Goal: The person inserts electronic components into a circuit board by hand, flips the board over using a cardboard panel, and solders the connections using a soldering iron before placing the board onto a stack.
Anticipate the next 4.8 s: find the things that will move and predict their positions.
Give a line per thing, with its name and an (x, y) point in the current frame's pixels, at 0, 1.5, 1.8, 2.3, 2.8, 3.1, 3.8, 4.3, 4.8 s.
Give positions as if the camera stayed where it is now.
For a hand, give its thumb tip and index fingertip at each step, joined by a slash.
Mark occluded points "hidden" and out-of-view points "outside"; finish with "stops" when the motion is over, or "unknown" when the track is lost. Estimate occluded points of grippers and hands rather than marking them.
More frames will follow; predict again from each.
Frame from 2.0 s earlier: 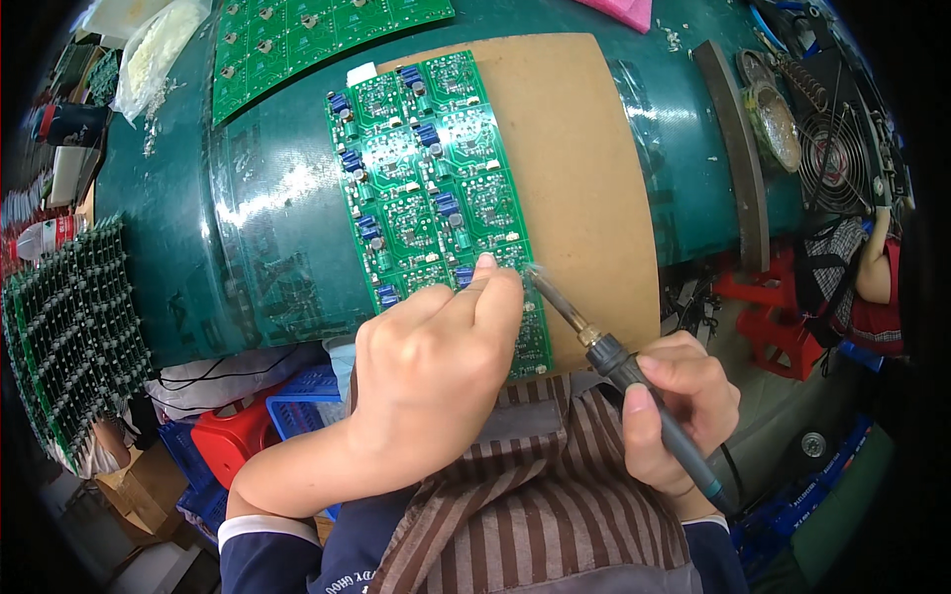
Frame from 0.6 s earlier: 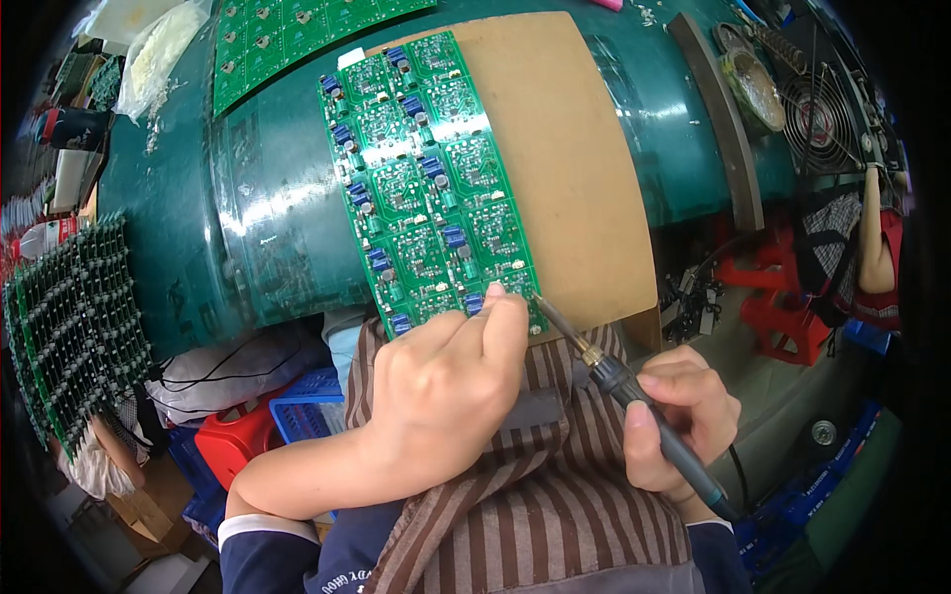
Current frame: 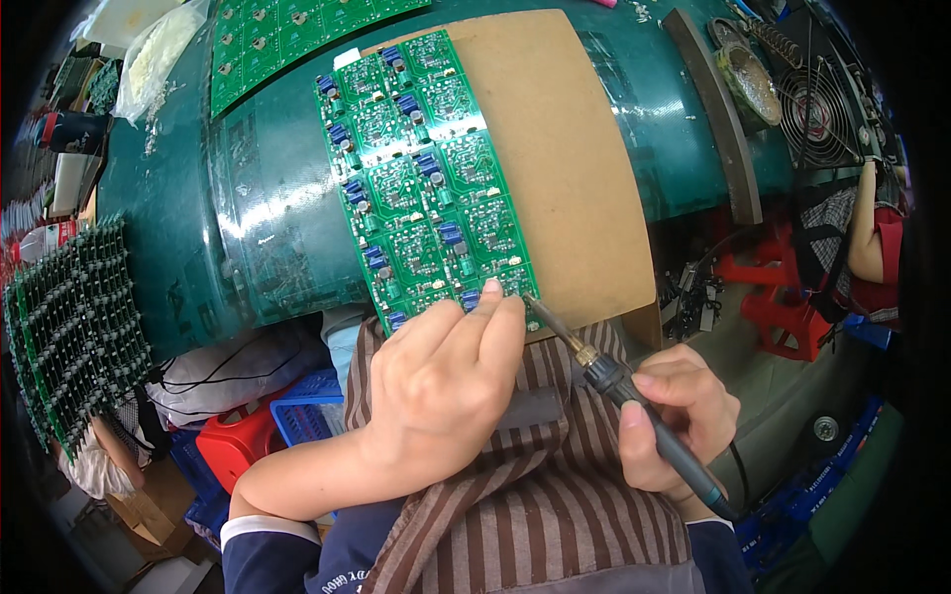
soldering iron: (621, 389) (633, 375) (630, 375) (812, 189) (528, 120) (492, 112) (479, 122) (475, 120) (511, 185)
green circuit board panel: (421, 175) (422, 173) (424, 176) (416, 174) (404, 167) (408, 161) (406, 158) (411, 165) (410, 168)
left hand: (495, 319)/(511, 299) (491, 314)/(503, 295) (491, 317)/(503, 300) (488, 316)/(500, 295) (351, 109)/(336, 97) (361, 104)/(346, 96) (366, 108)/(352, 94) (363, 117)/(356, 100) (377, 187)/(366, 159)
right hand: (620, 405)/(644, 383) (637, 391)/(654, 365) (637, 389)/(653, 362) (809, 185)/(811, 180) (530, 126)/(550, 103) (490, 118)/(511, 91) (482, 137)/(500, 107) (481, 129)/(500, 105) (524, 207)/(540, 160)

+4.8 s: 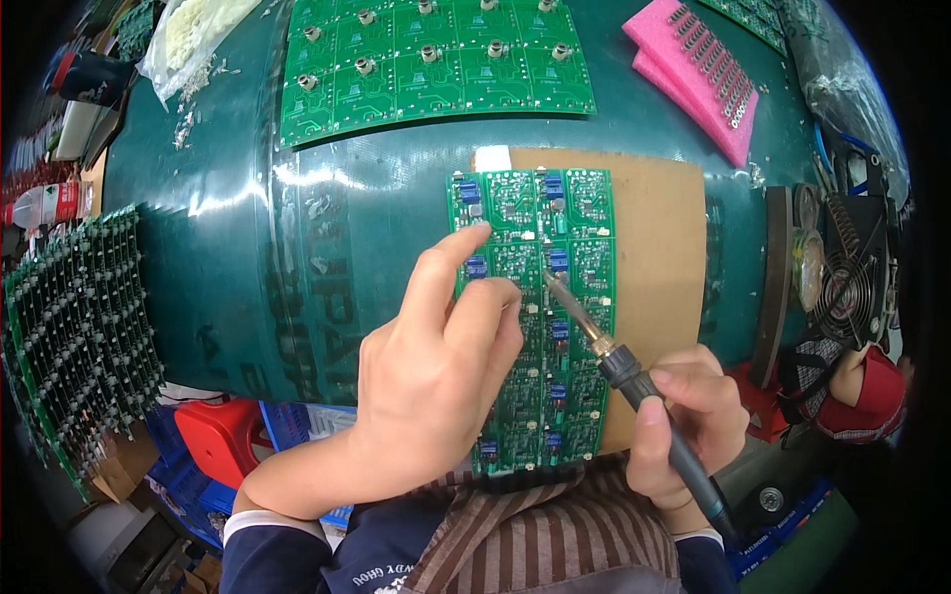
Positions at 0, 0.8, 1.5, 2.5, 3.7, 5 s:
soldering iron: (632, 382) (628, 414) (624, 438) (610, 439) (604, 472) (600, 500)
green circuit board panel: (541, 319) (539, 318) (540, 322) (538, 317) (541, 320) (546, 343)
left hand: (497, 320)/(498, 295) (501, 311)/(503, 287) (494, 372)/(508, 360) (501, 364)/(511, 354) (504, 410)/(511, 402) (502, 450)/(504, 453)

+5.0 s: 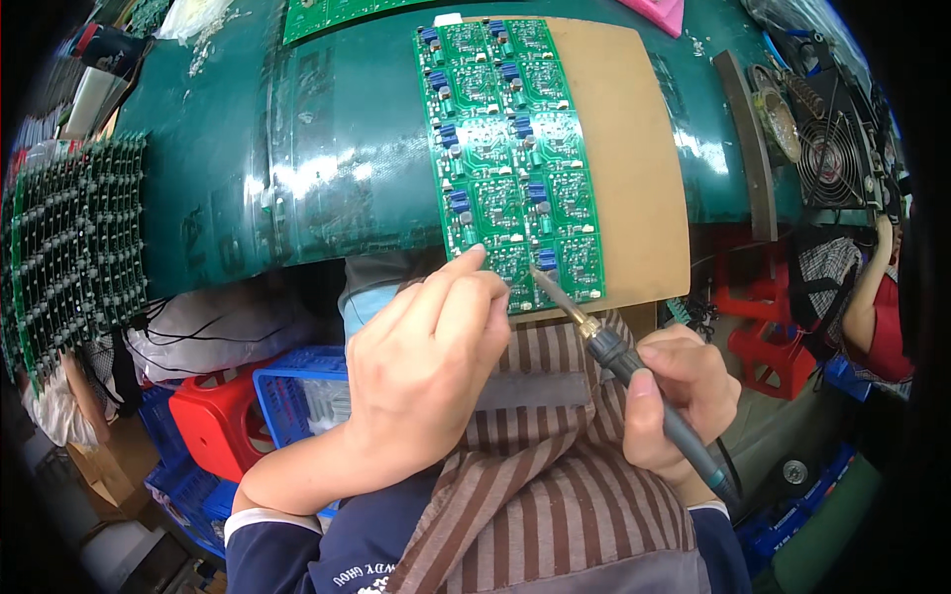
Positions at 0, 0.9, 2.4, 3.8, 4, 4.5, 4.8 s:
soldering iron: (623, 364) (613, 369) (735, 74) (799, 151) (798, 139) (679, 204) (687, 221)
green circuit board panel: (513, 148) (512, 148) (626, 172) (582, 216) (561, 217) (168, 215) (182, 212)
brown cardboard panel: (593, 153) (593, 153) (593, 153) (593, 153) (593, 153) (572, 159) (578, 160)
left hand: (489, 305)/(488, 293) (492, 301)/(492, 288) (503, 348)/(557, 261) (385, 278)/(382, 259) (364, 288)/(360, 267) (182, 333)/(186, 355) (175, 302)/(189, 310)
right hand: (628, 373)/(647, 356) (620, 384)/(640, 362) (670, 69)/(701, 36) (727, 184)/(793, 173) (694, 197)/(785, 172) (640, 339)/(676, 244) (660, 287)/(680, 263)

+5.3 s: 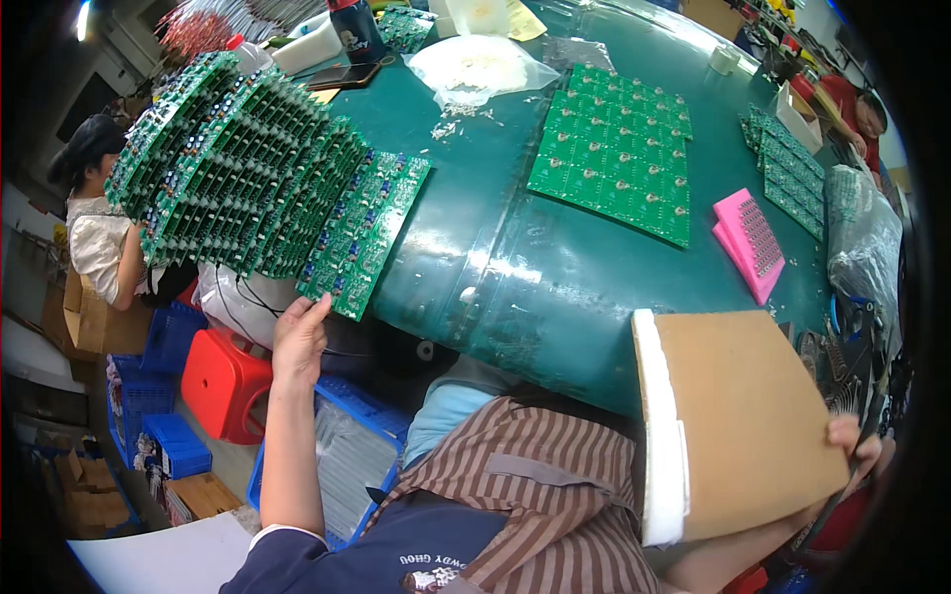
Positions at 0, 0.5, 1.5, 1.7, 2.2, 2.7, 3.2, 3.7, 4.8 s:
soldering iron: (868, 431) (879, 266) (712, 197) (702, 198) (699, 210) (692, 290) (671, 380) (718, 303) (749, 368)
brown cardboard panel: (731, 423) (740, 349) (614, 152) (611, 156) (608, 163) (613, 191) (559, 406) (664, 387) (683, 373)
green circuit board panel: (611, 186) (611, 186) (611, 186) (611, 186) (609, 215) (595, 278) (575, 349) (639, 347) (683, 326)
left hand: (324, 292)/(322, 297) (348, 342)/(312, 306) (563, 157)/(531, 138) (556, 168)/(525, 143) (554, 171)/(519, 142) (527, 228)/(519, 179) (464, 355)/(457, 359) (595, 429)/(580, 438) (696, 366)/(708, 357)
right hand: (839, 471)/(844, 454) (885, 292)/(849, 233) (691, 190)/(709, 178) (686, 193)/(705, 182) (676, 205)/(703, 191) (696, 275)/(741, 255) (661, 438)/(675, 411) (716, 339)/(713, 301) (702, 378)/(741, 381)

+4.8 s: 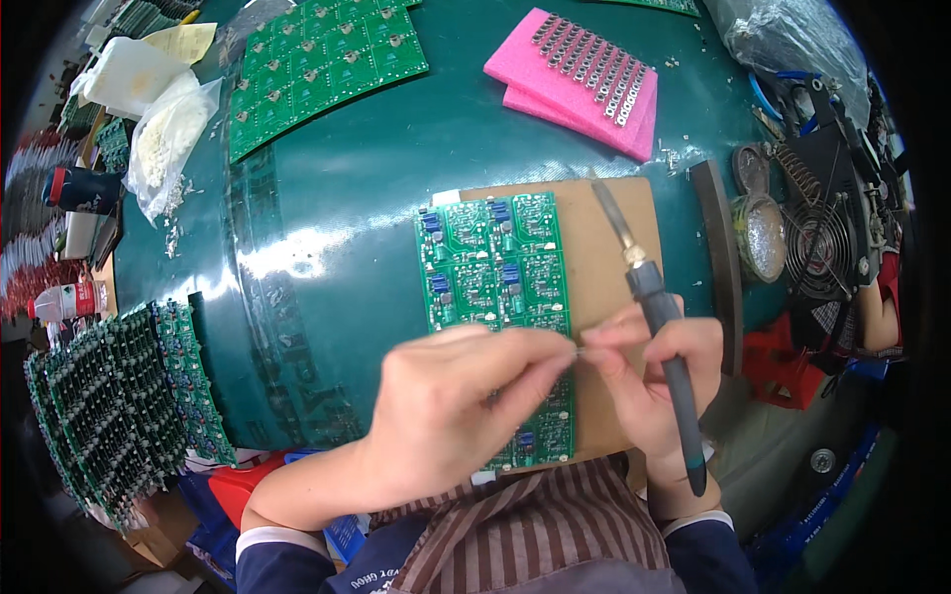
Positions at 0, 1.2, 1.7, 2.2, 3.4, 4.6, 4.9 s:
soldering iron: (657, 309) (632, 308) (628, 305) (628, 300) (634, 369) (630, 419) (627, 416)
left hand: (551, 364)/(562, 349) (516, 251)/(526, 232) (516, 249)/(526, 230) (518, 250)/(529, 234) (527, 304)/(541, 291) (529, 357)/(543, 344) (533, 359)/(550, 344)
right hand: (580, 357)/(645, 344) (627, 323)/(653, 298) (622, 324)/(650, 295) (622, 320)/(646, 287) (627, 383)/(657, 358) (622, 432)/(649, 412) (620, 428)/(648, 410)

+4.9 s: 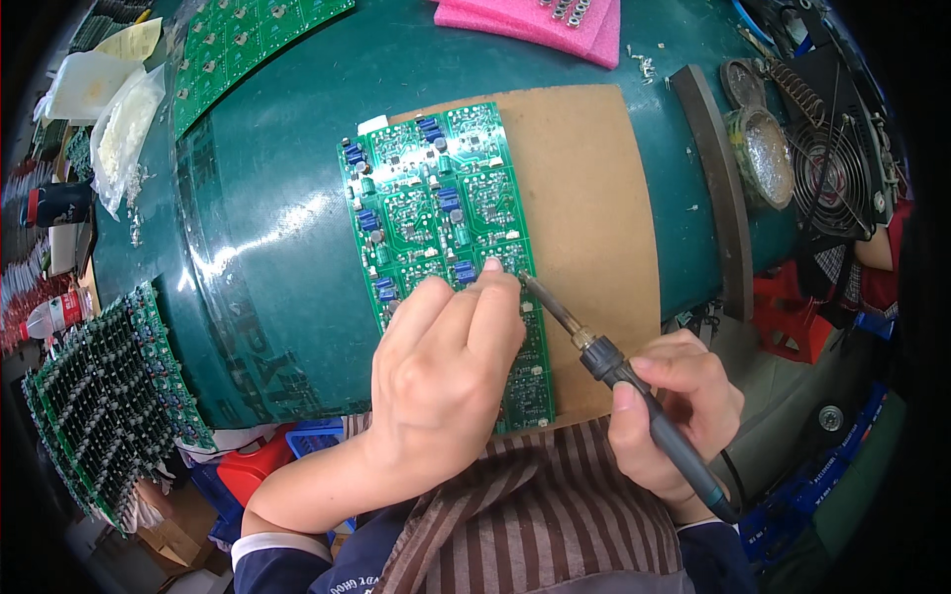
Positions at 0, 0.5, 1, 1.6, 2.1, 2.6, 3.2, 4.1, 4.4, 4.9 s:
soldering iron: (615, 373) (712, 342) (702, 368) (614, 429) (609, 432) (625, 467) (611, 474) (799, 266) (675, 241) (532, 223)
left hand: (496, 305)/(511, 284) (480, 309)/(503, 286) (498, 369)/(505, 358) (503, 354)/(512, 350) (502, 352)/(514, 346) (509, 408)/(520, 395) (505, 407)/(522, 393) (509, 414)/(526, 399) (392, 232)/(383, 225) (404, 188)/(395, 173)
right hand: (608, 388)/(641, 366) (713, 354)/(740, 332) (698, 389)/(726, 369) (607, 437)/(638, 425) (604, 441)/(633, 427) (622, 477)/(647, 462) (606, 484)/(631, 473) (797, 240)/(805, 232) (676, 247)/(693, 227) (535, 232)/(562, 206)

